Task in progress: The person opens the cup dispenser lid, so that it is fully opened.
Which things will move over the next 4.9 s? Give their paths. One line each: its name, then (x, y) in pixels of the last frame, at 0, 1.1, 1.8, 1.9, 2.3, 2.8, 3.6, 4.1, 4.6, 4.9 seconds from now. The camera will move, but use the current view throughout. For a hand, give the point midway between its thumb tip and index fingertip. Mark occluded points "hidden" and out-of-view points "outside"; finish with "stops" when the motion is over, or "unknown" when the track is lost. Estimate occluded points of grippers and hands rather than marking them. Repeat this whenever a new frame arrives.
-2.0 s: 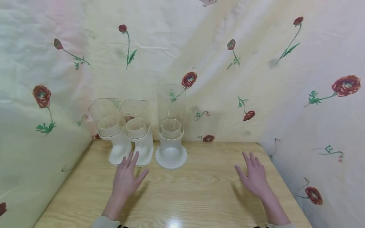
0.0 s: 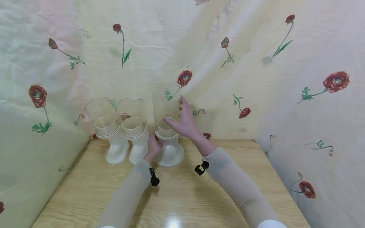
white round cup dispenser base: (168, 143) (172, 151) (179, 163) (181, 165) (182, 174) (184, 177) (184, 180) stops
clear cylindrical dispenser lid: (167, 107) (173, 111) (181, 120) (183, 122) (185, 132) (187, 137) stops
left hand: (168, 134) (171, 142) (179, 152) (179, 154) (180, 161) (182, 163) (184, 165) (182, 166) (183, 166) (183, 169)
right hand: (178, 107) (184, 110) (194, 119) (195, 122) (197, 133) (198, 138) (201, 128) stops

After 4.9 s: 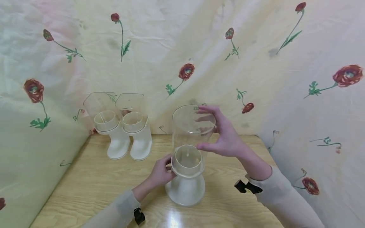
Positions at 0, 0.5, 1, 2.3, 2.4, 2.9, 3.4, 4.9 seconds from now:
left hand: (184, 166) (186, 164) (186, 165) (187, 168) (186, 168) (188, 166) (189, 164) (191, 163)
right hand: (202, 126) (204, 126) (204, 124) (204, 124) (203, 125) (203, 125) (202, 123) (194, 120)

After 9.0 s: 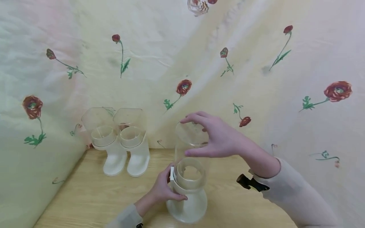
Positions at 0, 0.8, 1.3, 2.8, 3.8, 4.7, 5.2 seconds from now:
clear cylindrical dispenser lid: (192, 152) (191, 150) (190, 148) (191, 147) (192, 147) (193, 147) (194, 143)
right hand: (189, 138) (190, 135) (187, 134) (192, 132) (200, 134) (200, 136) (201, 132)

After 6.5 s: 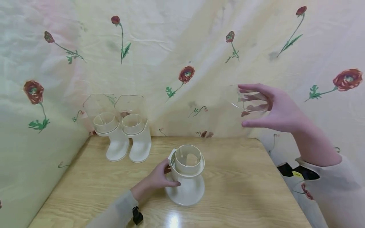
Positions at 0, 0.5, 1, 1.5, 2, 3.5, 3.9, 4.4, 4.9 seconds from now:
white round cup dispenser base: (186, 175) (186, 174) (180, 171) (178, 166) (175, 164) (170, 142) (170, 141) stops
clear cylindrical dispenser lid: (241, 115) (250, 115) (256, 118) (254, 123) (252, 126) (248, 133) (247, 137) stops
left hand: (186, 172) (184, 168) (177, 164) (175, 159) (173, 160) (166, 138) (166, 137) stops
right hand: (247, 105) (260, 103) (268, 104) (266, 110) (264, 114) (258, 120) (257, 123) (255, 125) (255, 126)

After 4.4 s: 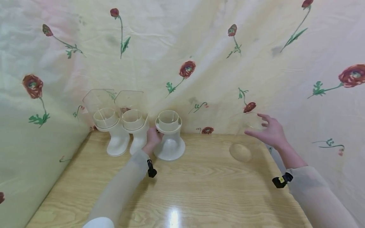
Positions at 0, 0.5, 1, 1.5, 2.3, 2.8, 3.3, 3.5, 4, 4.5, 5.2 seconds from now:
white cup dispenser with clear angular lid: (134, 124) (134, 124) (134, 124) (134, 124) (134, 124) (135, 125) (134, 125) (134, 125) (134, 126) (134, 127) (138, 138)
left hand: (168, 132) (169, 132) (168, 132) (152, 138) (139, 136) (141, 133) (142, 131) (139, 128) (138, 127) unknown
right hand: (257, 123) (257, 123) (257, 123) (258, 116) (208, 104) (179, 103) (152, 102) (144, 103) (137, 104) (140, 104) (144, 115)

